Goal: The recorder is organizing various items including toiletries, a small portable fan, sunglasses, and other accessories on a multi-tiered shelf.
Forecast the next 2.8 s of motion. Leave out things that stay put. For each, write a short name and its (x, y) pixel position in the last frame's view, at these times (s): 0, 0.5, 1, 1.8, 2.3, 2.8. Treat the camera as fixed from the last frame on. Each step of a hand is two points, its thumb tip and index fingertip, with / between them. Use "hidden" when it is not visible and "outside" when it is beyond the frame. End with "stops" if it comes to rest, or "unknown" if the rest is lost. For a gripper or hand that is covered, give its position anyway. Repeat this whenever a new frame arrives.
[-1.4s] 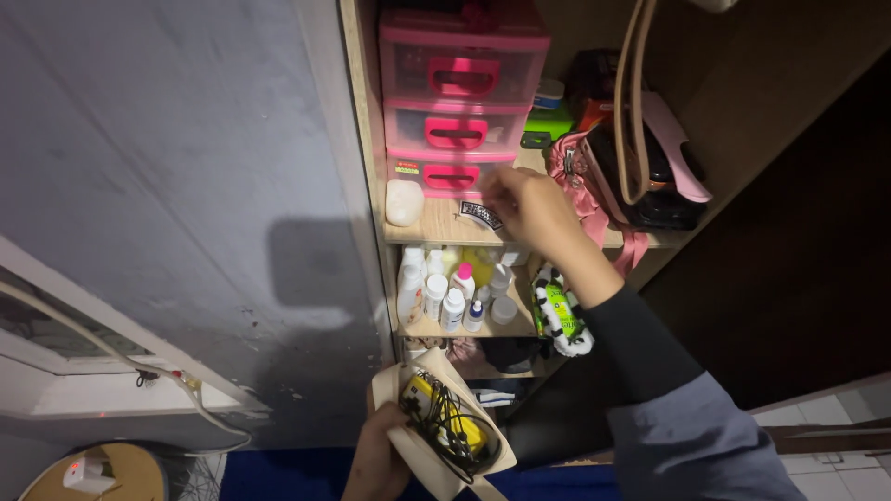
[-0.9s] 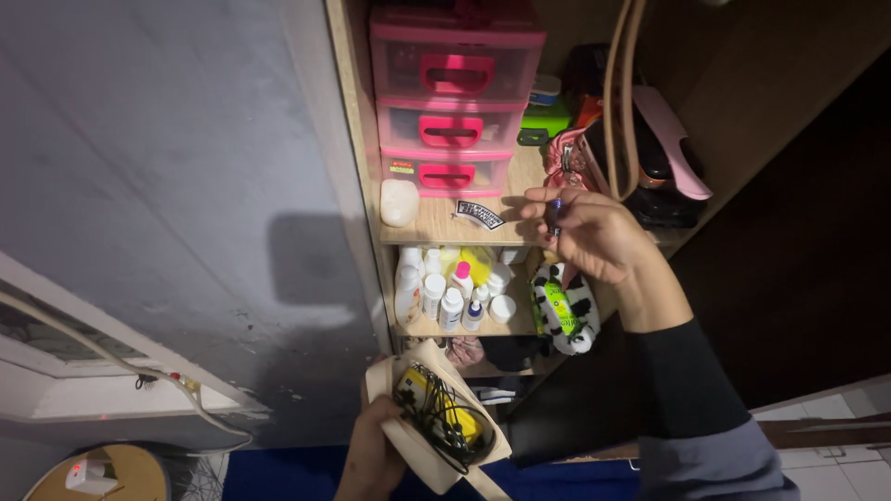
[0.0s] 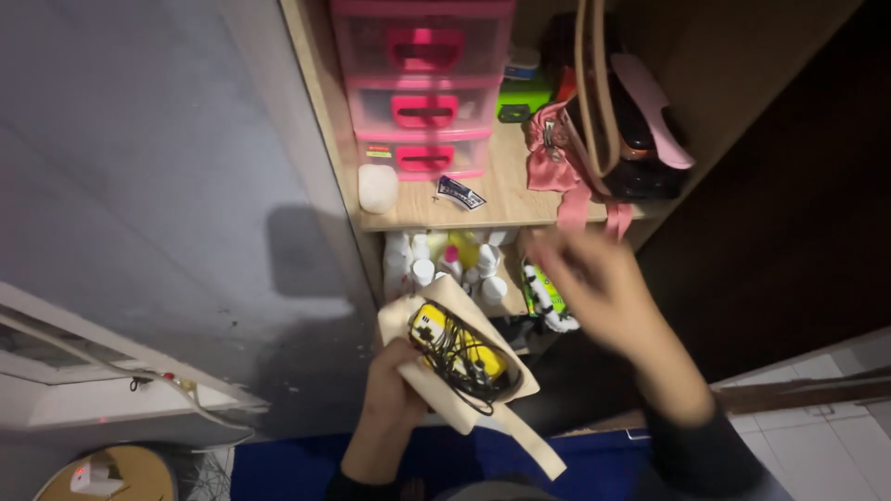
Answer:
cream zippered pouch: (454, 355) (526, 348) (457, 372) (410, 386) (436, 377) (372, 396)
pink comb: (650, 111) (650, 111) (650, 111) (650, 111) (664, 106) (545, 334)
left hand: (411, 349)/(422, 332) (481, 346)/(498, 331) (417, 371)/(446, 367) (381, 382)/(406, 374) (393, 365)/(423, 364) (344, 384)/(377, 366)
right hand: (536, 256)/(531, 248) (580, 370)/(574, 337) (573, 277)/(569, 254) (530, 160)/(527, 141) (691, 162)/(690, 158) (623, 387)/(617, 387)

